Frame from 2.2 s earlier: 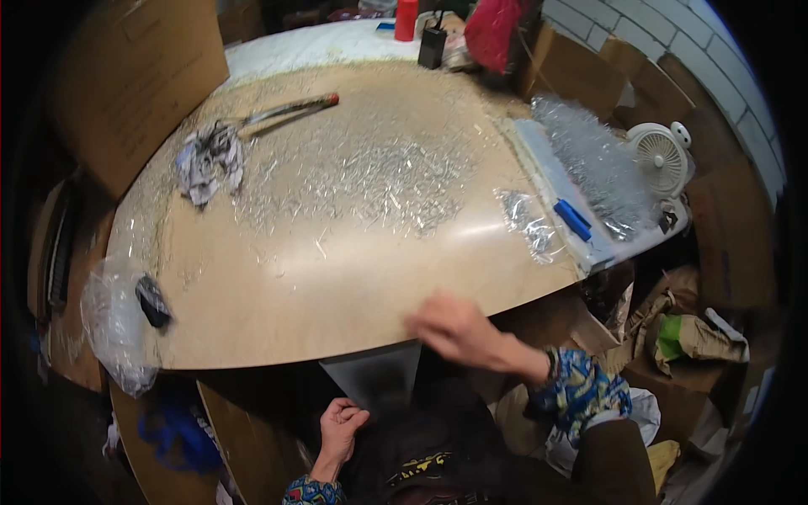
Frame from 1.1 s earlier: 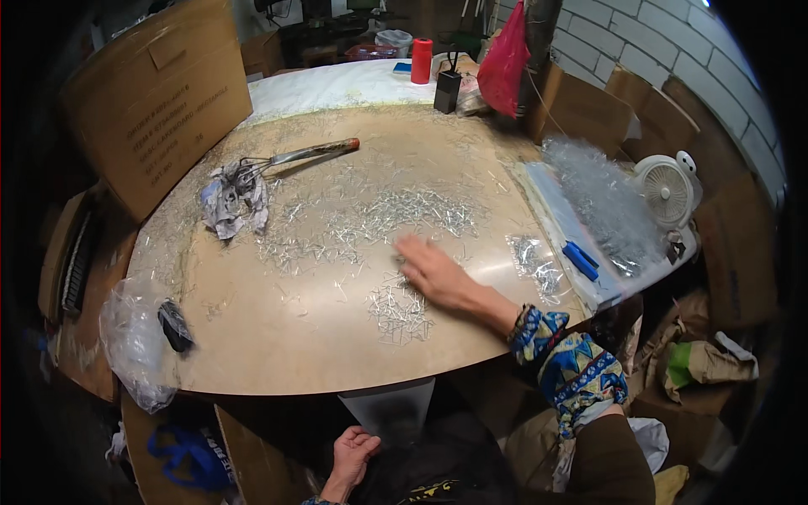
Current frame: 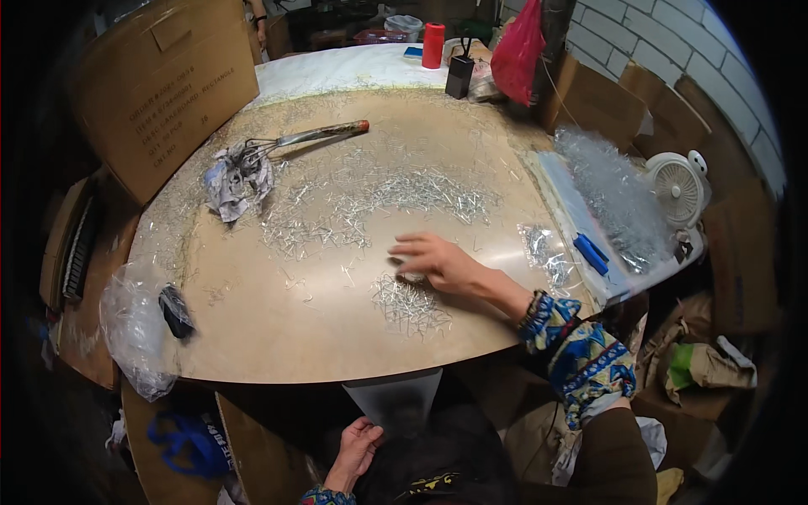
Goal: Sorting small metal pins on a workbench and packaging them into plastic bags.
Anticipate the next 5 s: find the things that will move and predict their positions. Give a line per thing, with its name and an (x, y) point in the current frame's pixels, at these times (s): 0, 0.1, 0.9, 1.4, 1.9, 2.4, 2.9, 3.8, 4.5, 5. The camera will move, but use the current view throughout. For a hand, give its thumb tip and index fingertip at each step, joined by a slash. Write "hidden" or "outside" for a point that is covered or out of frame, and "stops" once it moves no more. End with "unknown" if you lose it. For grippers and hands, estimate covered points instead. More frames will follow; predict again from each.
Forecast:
small pile of metal pins: (409, 303) (409, 303) (409, 303) (415, 307) (406, 307) (403, 298) (412, 301) (412, 309) (368, 345) (405, 433)
left hand: (379, 427)/(377, 418) (377, 428)/(376, 419) (375, 428)/(377, 419) (378, 425)/(381, 416) (382, 427)/(383, 416) (378, 426)/(381, 417) (372, 428)/(376, 421) (371, 429)/(376, 423) (398, 436)/(402, 428) (404, 449)/(410, 429)
right hand: (421, 269)/(396, 263) (435, 264)/(412, 254) (395, 226)/(391, 206) (386, 268)/(347, 258) (418, 298)/(393, 292) (439, 319)/(430, 301) (458, 309)/(447, 296) (385, 291)/(370, 265) (347, 354)/(340, 327) (418, 408)/(395, 396)

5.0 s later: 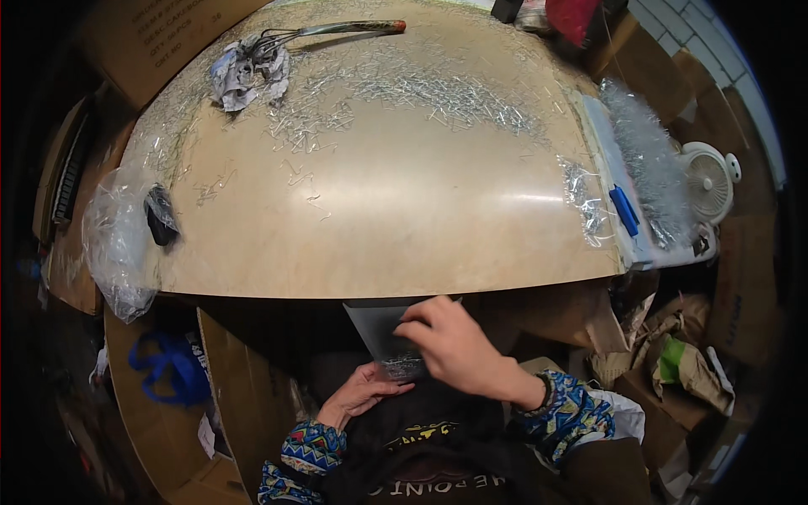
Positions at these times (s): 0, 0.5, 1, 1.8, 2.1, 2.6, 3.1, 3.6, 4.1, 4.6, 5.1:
small clear plastic bag: (399, 369) (401, 375) (384, 376) (569, 190) (580, 199) stops
small clear plastic bag: hidden hidden hidden hidden (186, 259) (351, 357) (401, 383) (416, 383) (411, 401) (416, 416) (403, 379)
small pile of metal pins: (400, 367) (401, 375) (383, 375) (570, 194) (580, 202) stops
left hand: (397, 385)/(405, 363) (405, 390)/(417, 367) (394, 401)/(404, 377) (165, 256)/(158, 258) (229, 287)/(208, 261) (314, 341)/(316, 330) (380, 376)/(373, 371) (406, 396)/(406, 380) (393, 397)/(391, 390) (389, 413)/(397, 406) (375, 371)/(374, 365)
right hand: (424, 342)/(401, 324) (432, 379)/(411, 365) (394, 390)/(403, 364) (547, 220)/(552, 203) (448, 265)/(442, 247) (345, 345)/(339, 333) (426, 378)/(426, 368) (441, 387)/(435, 382) (437, 401)/(431, 396) (433, 392)/(429, 385) (438, 369)/(430, 361)

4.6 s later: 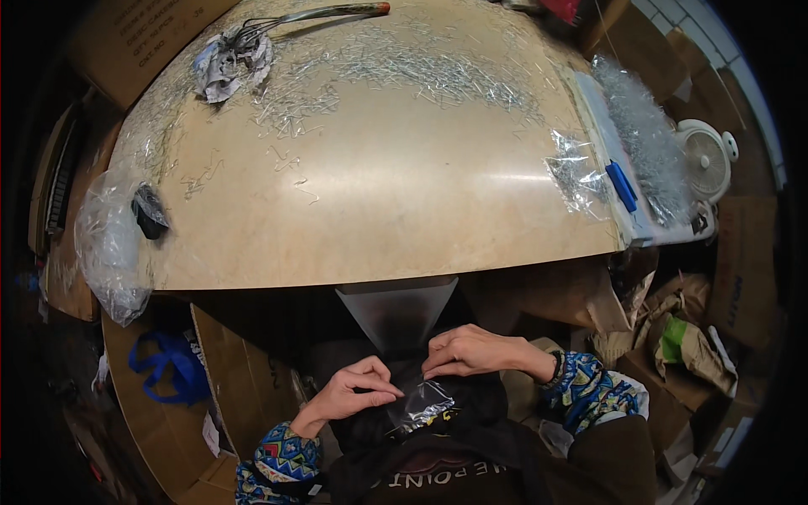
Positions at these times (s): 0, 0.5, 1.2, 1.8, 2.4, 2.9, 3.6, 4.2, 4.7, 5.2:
small clear plastic bag: (418, 403) (403, 366) (390, 356) (389, 351) (392, 352) stops
small pile of metal pins: hidden hidden (443, 95) (384, 205) (374, 219) (370, 211) (405, 213) stops
left hand: (390, 401)/(398, 393) (375, 359)/(373, 352) (366, 342)/(361, 332) (366, 340)/(361, 333) (366, 338)/(360, 332) (371, 340)/(371, 332) (366, 339)/(381, 327) stops
right hand: (434, 378)/(430, 370) (438, 354)/(430, 346) (409, 127)/(413, 105) (410, 160)/(402, 143) (318, 184)/(301, 153) (404, 197)/(399, 140) (461, 153)/(450, 135) (468, 158)/(459, 130) (392, 191)/(390, 145) (435, 174)/(419, 146)

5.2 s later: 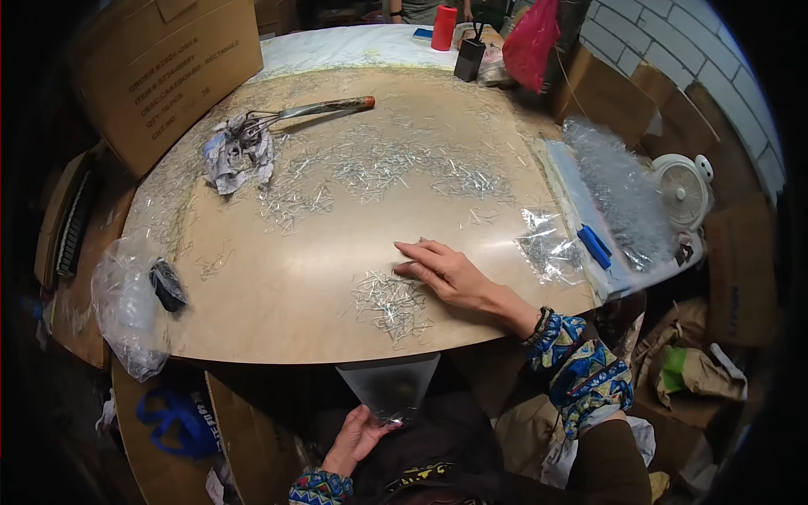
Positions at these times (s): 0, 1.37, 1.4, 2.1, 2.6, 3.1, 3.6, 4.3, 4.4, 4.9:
small pile of metal pins: (391, 304) (390, 301) (390, 301) (390, 301) (395, 299) (395, 298) (395, 298) (395, 298) (390, 292) (345, 282)
right hand: (418, 266)/(403, 241) (504, 310)/(492, 292) (505, 310)/(493, 292) (466, 328)/(446, 303) (438, 292)/(421, 268) (472, 292)/(455, 264) (493, 297)/(471, 268) (454, 342)/(430, 318) (442, 327)/(420, 302) (455, 329)/(429, 306)

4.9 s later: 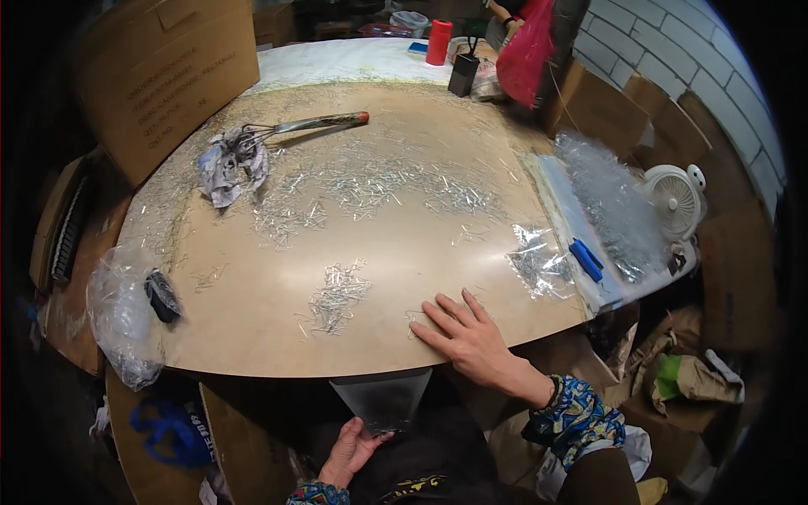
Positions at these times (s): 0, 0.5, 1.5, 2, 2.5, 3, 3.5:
right hand: (446, 344)/(420, 321) (401, 310)/(369, 289) (443, 321)/(423, 303) (443, 318)/(424, 297) (427, 317)/(403, 292) (409, 302)/(386, 279) (433, 288)/(415, 261)

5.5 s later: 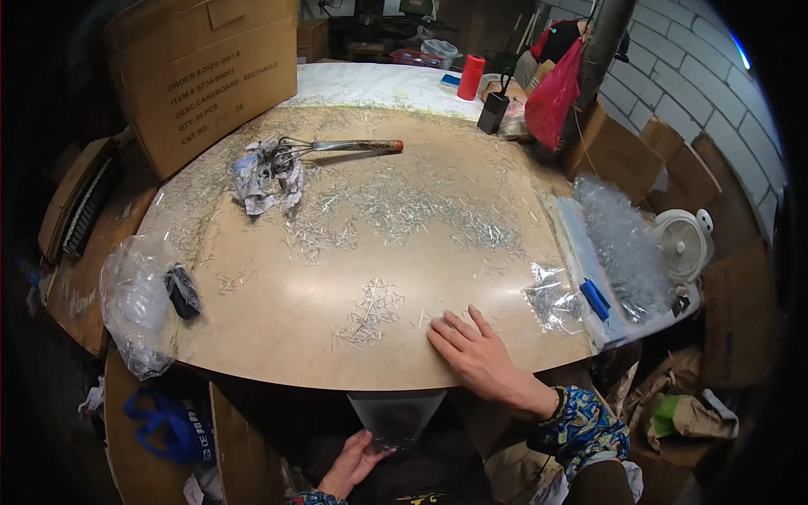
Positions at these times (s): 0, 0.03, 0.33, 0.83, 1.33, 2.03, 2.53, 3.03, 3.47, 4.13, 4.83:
right hand: (451, 358)/(433, 329) (451, 357)/(433, 328) (447, 336)/(430, 312) (442, 336)/(420, 311) (451, 329)/(433, 308) (430, 313)/(410, 285) (424, 312)/(405, 288) (438, 316)/(418, 288) (434, 302)/(422, 274) (447, 297)/(436, 270) (451, 305)/(429, 284)

